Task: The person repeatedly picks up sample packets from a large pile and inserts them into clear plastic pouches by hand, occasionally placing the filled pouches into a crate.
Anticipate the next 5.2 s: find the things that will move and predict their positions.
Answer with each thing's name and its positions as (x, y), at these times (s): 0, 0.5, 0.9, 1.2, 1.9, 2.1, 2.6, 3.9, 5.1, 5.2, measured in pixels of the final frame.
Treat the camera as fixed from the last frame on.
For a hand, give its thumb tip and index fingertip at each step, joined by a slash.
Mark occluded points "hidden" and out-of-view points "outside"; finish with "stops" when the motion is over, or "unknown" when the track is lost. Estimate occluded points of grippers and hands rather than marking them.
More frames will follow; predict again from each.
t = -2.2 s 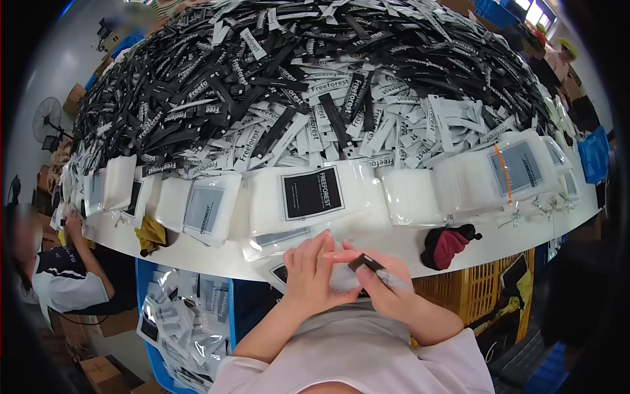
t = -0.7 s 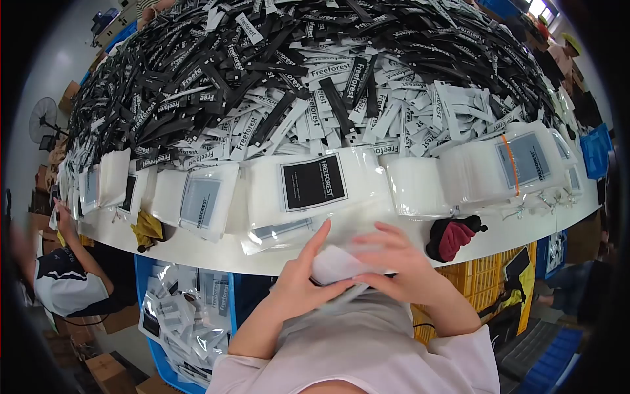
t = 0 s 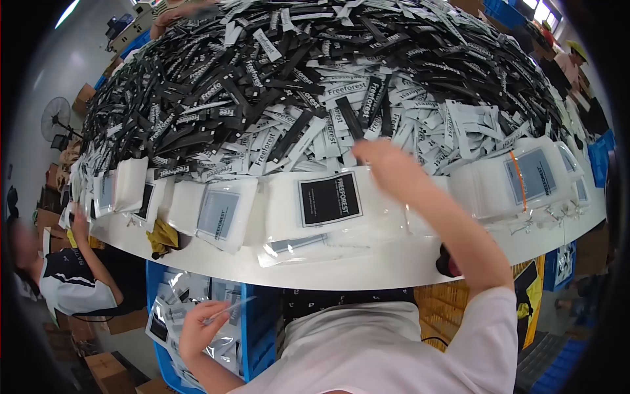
clear pouch with black label: (341, 199) (341, 199) (335, 200) (335, 211) (334, 269) (327, 282) (332, 298) (364, 286) (340, 304) (339, 307)
bunch of black and white sample packets: hidden (393, 115) (354, 92) (436, 262) (399, 272) (396, 283) (372, 293) hidden hidden hidden
left hand: (233, 323)/(230, 304) (319, 272)/(319, 246) (343, 228)/(342, 209) (341, 234)/(346, 214) (366, 306)/(350, 260) (360, 305)/(359, 257) (351, 312)/(349, 269) (384, 306)/(387, 267) (329, 292)/(329, 282) (325, 291)/(332, 286)
right hand: (370, 165)/(357, 153) (384, 86)/(388, 89) (345, 96)/(355, 94) (431, 261)/(437, 248) (372, 277)/(377, 260) (362, 290)/(367, 279) (360, 300)/(367, 288) (370, 316)/(373, 304) (365, 311)/(362, 302) (366, 308)/(362, 298)

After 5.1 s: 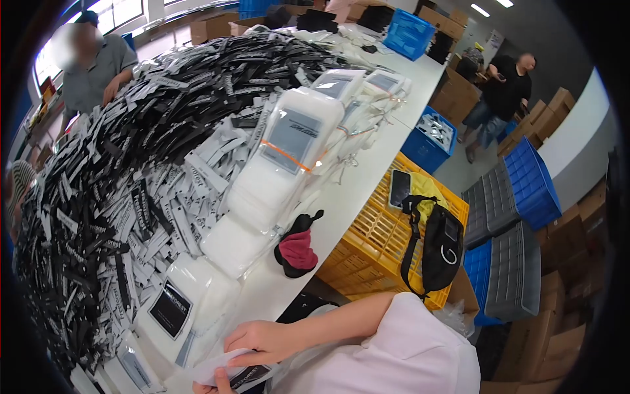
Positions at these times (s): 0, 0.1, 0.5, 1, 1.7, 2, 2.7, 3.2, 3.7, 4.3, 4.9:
clear pouch with black label: (232, 370) (235, 372) (234, 370) outside hidden hidden hidden hidden hidden hidden hidden
clear pouch with black label: (177, 301) (177, 301) (177, 301) (177, 301) (177, 301) (177, 301) (177, 297) (224, 325) (223, 339) (218, 376) (224, 366)
bunch of black and white sample packets: hidden hidden hidden hidden hidden (143, 181) (269, 300) (246, 280) (237, 301) (231, 348) (228, 339)
left hand: (217, 368)/(214, 361) (215, 370)/(217, 362) (230, 374)/(222, 363) outside outside outside (191, 324)/(183, 311) (247, 354)/(232, 342) (174, 374)/(143, 370) (238, 366)/(182, 353) (234, 375)/(184, 361)
right hand: (237, 366)/(235, 360) (238, 363)/(235, 357) (236, 374)/(232, 367) (236, 366)/(218, 355) (143, 190)/(147, 186) (138, 191)/(151, 178) (251, 300)/(253, 302) (236, 302)/(238, 288) (232, 324)/(228, 312) (225, 370)/(224, 360) (222, 353)/(226, 340)

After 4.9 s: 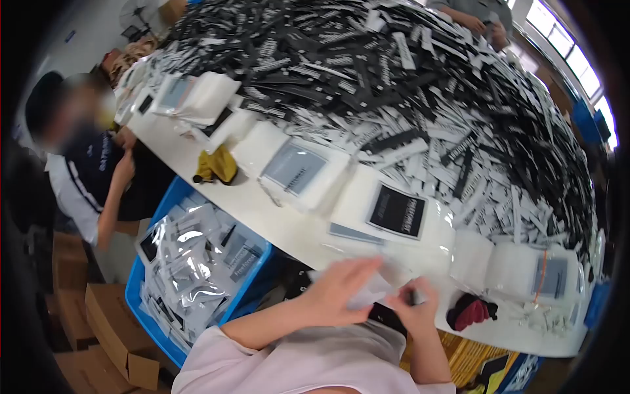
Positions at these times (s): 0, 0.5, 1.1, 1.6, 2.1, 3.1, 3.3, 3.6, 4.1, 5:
clear pouch with black label: (362, 290) (369, 294) (367, 294) (359, 304) (216, 264) hidden hidden hidden hidden hidden
clear pouch with black label: (406, 215) (406, 215) (406, 215) (406, 215) (406, 215) (406, 253) (397, 279) (384, 311) (373, 293) (387, 296)
bunch of black and white sample packets: hidden hidden hidden hidden hidden (466, 298) (451, 301) (411, 315) (461, 313) hidden
left hand: (364, 308)/(374, 258) (385, 314)/(378, 245) (376, 307)/(380, 240) (361, 295)/(369, 288) (236, 293)/(225, 267) (401, 283)/(412, 276) (390, 321)/(407, 300) (377, 327)/(405, 291) (368, 315)/(391, 267) (393, 327)/(424, 275)
right hand: (390, 293)/(403, 292) (388, 294)/(387, 263) (384, 311)/(389, 294) (379, 299)/(379, 293) (399, 155)/(390, 144) (456, 292)/(447, 299) (429, 293)/(430, 286) (394, 314)/(393, 302) (449, 301)/(440, 306) (398, 320)/(406, 310)

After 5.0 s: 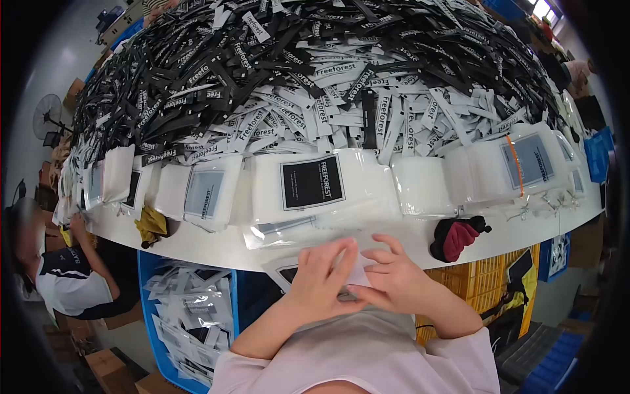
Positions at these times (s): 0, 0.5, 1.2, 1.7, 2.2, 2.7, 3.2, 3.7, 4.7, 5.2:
clear pouch with black label: (330, 273) (336, 269) (333, 278) (193, 306) (189, 315) (189, 315) (189, 315) (189, 315) hidden hidden
clear pouch with black label: (325, 181) (325, 181) (325, 181) (325, 181) (327, 180) (324, 200) (308, 262) (326, 286) (311, 278) (328, 269)
bunch of black and white sample packets: hidden hidden hidden hidden (450, 246) (437, 230) (361, 271) (356, 275) hidden hidden
left hand: (360, 298)/(350, 238) (348, 285)/(317, 217) (326, 272)/(329, 267) (214, 309)/(200, 290) (324, 225)/(326, 195) (325, 235)/(329, 219) (353, 277)/(333, 229) (337, 301)/(325, 254) (345, 304)/(318, 237) (329, 274)/(304, 231)
right hand: (356, 292)/(359, 278) (356, 276)/(350, 261) (352, 273)/(351, 266) (364, 109)/(385, 99) (414, 221)/(420, 207) (416, 229)/(414, 243) (340, 278)/(341, 261) (333, 292)/(343, 278) (339, 297)/(337, 286) (339, 262)/(340, 247)

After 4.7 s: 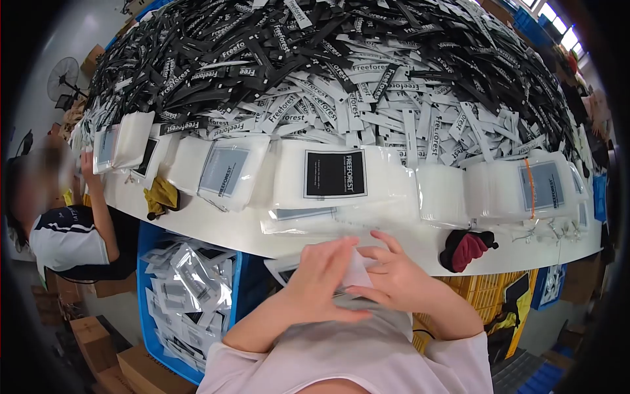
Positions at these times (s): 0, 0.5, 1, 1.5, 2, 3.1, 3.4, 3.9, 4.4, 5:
clear pouch with black label: (325, 270) (344, 263) (250, 285) hidden hidden hidden hidden hidden hidden hidden
clear pouch with black label: (348, 174) (348, 174) (348, 174) (348, 174) (347, 179) (338, 258) (351, 280) (354, 264) (345, 262) (360, 273)
bunch of black and white sample packets: hidden hidden hidden (385, 78) (437, 91) (381, 264) (381, 272) (417, 255) (365, 273) hidden
left hand: (359, 300)/(348, 229) (348, 268)/(329, 222) (232, 287)/(238, 281) (245, 286)/(241, 252) (352, 203)/(355, 188) (377, 274)/(369, 224) (354, 289)/(362, 245) (370, 281)/(346, 222) (370, 287)/(349, 223) (354, 268)/(356, 254)
right hand: (354, 292)/(354, 281) (364, 257)/(368, 242) (350, 181)/(347, 183) (380, 85)/(379, 66) (413, 85)/(417, 78) (362, 272)/(369, 248) (357, 289)/(365, 277) (399, 247)/(378, 243) (367, 285)/(369, 268) (368, 270)/(364, 258)

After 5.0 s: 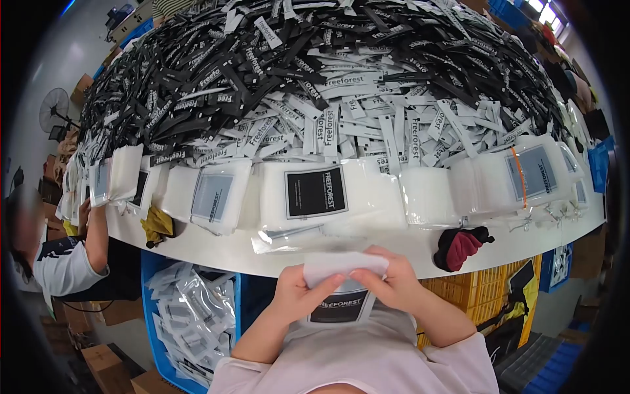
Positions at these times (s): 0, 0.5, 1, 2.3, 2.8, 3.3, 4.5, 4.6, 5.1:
clear pouch with black label: (342, 286) (204, 299) stops
clear pouch with black label: (329, 191) (329, 191) (329, 191) (329, 219) (344, 257) (344, 299) (323, 278) (326, 282) (338, 289)
bunch of black and white sample packets: hidden hidden hidden (444, 271) (413, 244) (373, 287) hidden hidden hidden
left hand: (340, 281)/(341, 267) (213, 316)/(206, 298) (307, 268)/(306, 231) (335, 247)/(347, 229) (357, 298)/(368, 280) (352, 308)/(354, 264) (362, 303)/(345, 247) (363, 308)/(350, 244) (326, 285)/(330, 276)
right hand: (354, 281)/(349, 270) (440, 106)/(450, 85) (367, 111)/(372, 84) (431, 256)/(428, 253) (391, 247)/(394, 238) (351, 297)/(354, 289) (353, 301)/(352, 282) (361, 300)/(361, 287) (347, 288)/(343, 278)

